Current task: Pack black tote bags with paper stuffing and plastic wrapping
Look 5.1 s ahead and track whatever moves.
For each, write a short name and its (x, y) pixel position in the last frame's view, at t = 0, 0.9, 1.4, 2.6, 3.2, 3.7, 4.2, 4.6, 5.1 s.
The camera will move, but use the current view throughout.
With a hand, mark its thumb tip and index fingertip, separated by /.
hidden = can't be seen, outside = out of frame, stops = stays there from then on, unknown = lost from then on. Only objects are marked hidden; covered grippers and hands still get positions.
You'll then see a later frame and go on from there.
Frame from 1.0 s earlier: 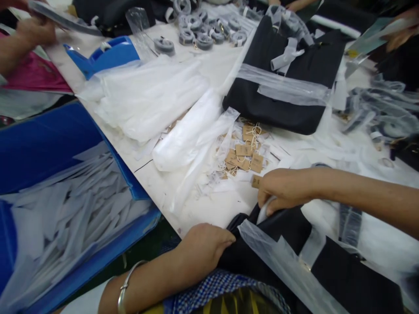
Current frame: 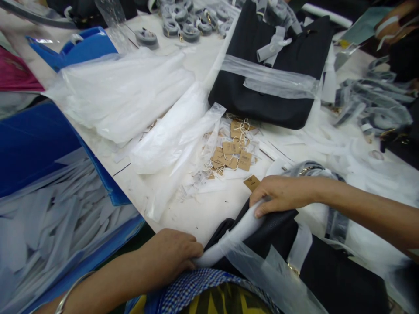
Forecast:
black tote bag with plastic wrapping: (301, 266) (290, 277) (297, 290) (279, 264) outside (285, 51) (294, 59) (286, 58) (286, 58)
white foam strip: (234, 237) (221, 251) (230, 251) hidden hidden hidden hidden hidden hidden
left hand: (191, 265)/(190, 268) (196, 254)/(202, 265) (224, 254)/(223, 239) (254, 253)/(233, 205) unknown
right hand: (255, 218)/(255, 217) (258, 242)/(236, 234) (261, 239)/(238, 237) outside unknown

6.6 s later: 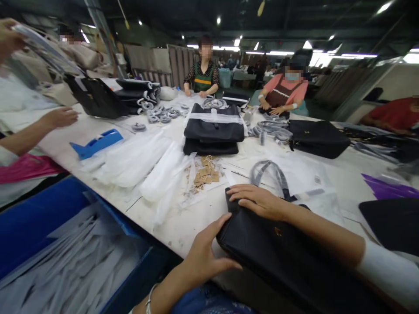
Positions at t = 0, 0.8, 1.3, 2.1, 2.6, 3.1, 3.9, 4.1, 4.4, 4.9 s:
black tote bag with gold clasp: (285, 253) (271, 237) (280, 239) (281, 245) (275, 238) (271, 239) (274, 246) (274, 246) (274, 240) (285, 249)
left hand: (243, 273)/(230, 216) (230, 207)/(236, 212) (248, 234)/(250, 217) (230, 229)/(231, 221) (236, 200)/(239, 211) unknown
right hand: (239, 204)/(230, 203) (246, 194)/(249, 199) (259, 197)/(260, 199) unknown

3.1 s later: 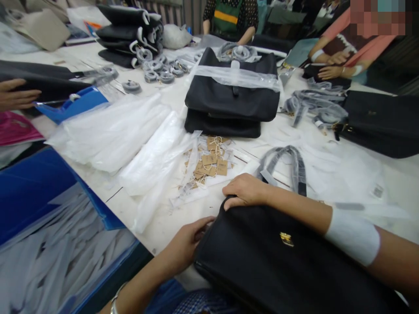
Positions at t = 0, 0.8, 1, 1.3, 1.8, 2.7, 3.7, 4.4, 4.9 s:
black tote bag with gold clasp: (282, 257) (288, 280) (289, 279) (302, 295) outside outside (291, 299) outside outside
right hand: (222, 209)/(230, 198) (223, 213)/(229, 210) (219, 213)/(226, 211) (222, 216)/(223, 214) (261, 248)/(246, 230) (232, 288)/(226, 263) (206, 254)/(219, 256) (387, 297)/(345, 264) outside

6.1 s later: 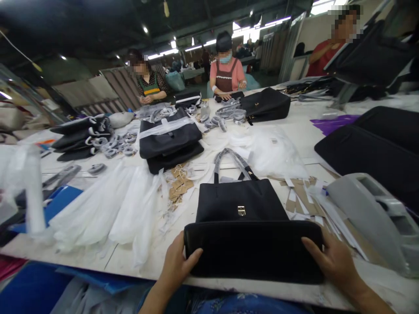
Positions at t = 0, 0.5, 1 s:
left hand: (198, 247)/(192, 232) (198, 226)/(193, 221) (242, 240)/(242, 216)
right hand: (302, 236)/(303, 228) (288, 223)/(293, 221) (291, 224)/(283, 214)

